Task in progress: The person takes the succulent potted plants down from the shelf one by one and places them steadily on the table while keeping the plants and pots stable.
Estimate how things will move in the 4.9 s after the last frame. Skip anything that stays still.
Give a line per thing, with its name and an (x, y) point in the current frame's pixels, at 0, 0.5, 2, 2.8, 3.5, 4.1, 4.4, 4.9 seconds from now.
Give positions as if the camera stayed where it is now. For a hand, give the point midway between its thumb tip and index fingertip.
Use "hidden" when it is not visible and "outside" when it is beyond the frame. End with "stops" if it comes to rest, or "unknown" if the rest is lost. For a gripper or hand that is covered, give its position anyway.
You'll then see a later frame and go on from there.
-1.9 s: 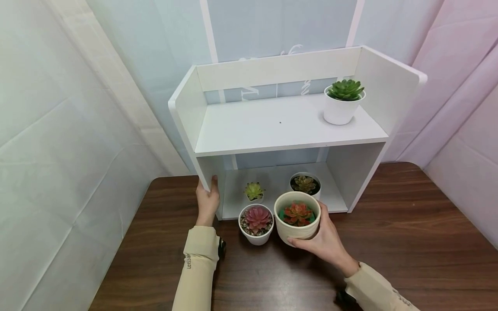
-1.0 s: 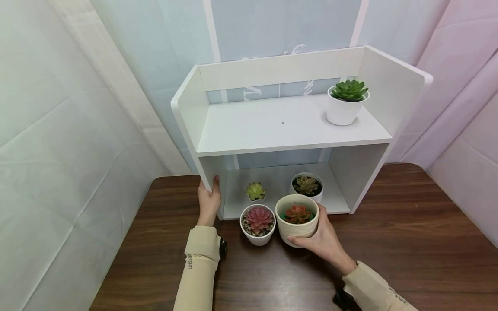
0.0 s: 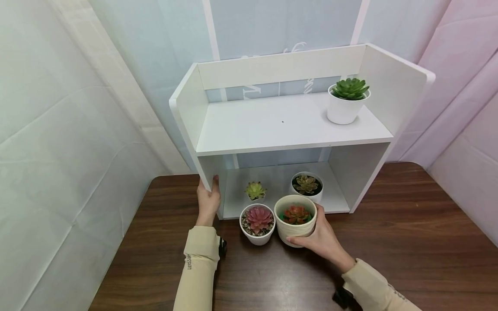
right hand: (303, 222) (303, 224) (308, 222) (318, 203) (320, 194) (327, 187) (331, 185) (339, 179)

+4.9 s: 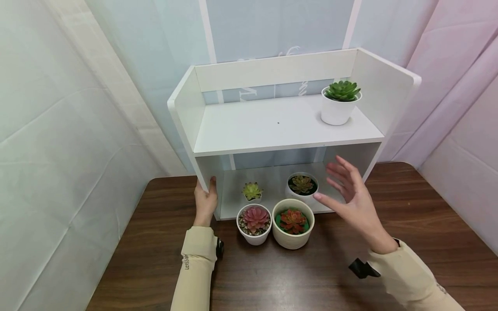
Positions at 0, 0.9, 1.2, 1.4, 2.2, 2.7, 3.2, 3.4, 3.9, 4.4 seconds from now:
right hand: (333, 178) (349, 167) (355, 162) (359, 158) (360, 137) (361, 126) (361, 120) (361, 117) (359, 114) (353, 106)

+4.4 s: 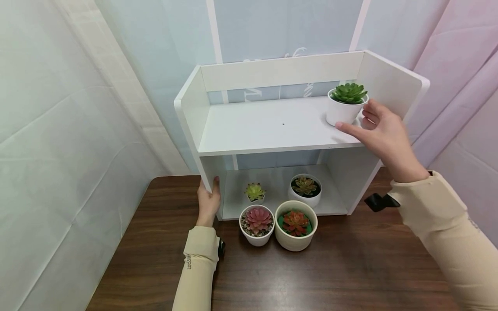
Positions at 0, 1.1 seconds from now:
right hand: (359, 108) (346, 104)

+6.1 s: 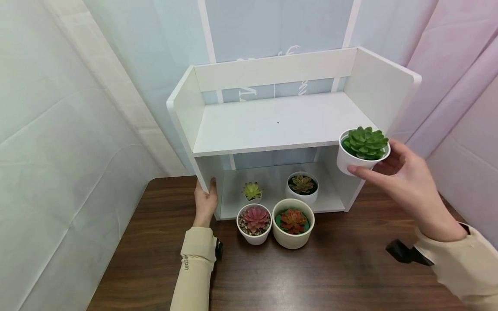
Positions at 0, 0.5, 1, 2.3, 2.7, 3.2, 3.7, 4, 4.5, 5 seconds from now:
white pot with bright green succulent: (363, 151) (359, 159) (358, 169) (343, 192) (342, 196) (340, 202) (339, 207) (339, 210) (340, 212) (338, 214)
right hand: (367, 158) (365, 166) (365, 174) (352, 195) (349, 200) (347, 206) (346, 211) (347, 213) (346, 217) (345, 218)

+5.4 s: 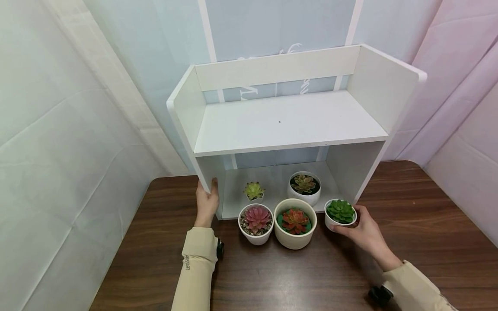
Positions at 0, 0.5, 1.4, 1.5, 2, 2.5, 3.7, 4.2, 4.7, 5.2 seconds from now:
white pot with bright green succulent: (340, 215) (339, 217) (338, 220) (338, 220) (338, 221) (339, 221) (335, 224) stops
right hand: (347, 219) (347, 221) (347, 224) (346, 224) (346, 224) (347, 226) (354, 223) (357, 217) (353, 210) (338, 203)

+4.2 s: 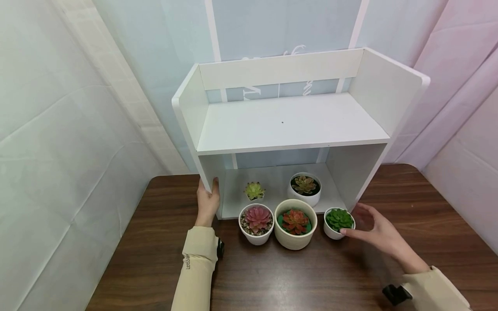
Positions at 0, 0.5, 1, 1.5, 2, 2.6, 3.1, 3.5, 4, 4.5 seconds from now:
right hand: (357, 219) (354, 211) (339, 204) (320, 195) (299, 189) (283, 191) (278, 190) (274, 188) (268, 190) (265, 196)

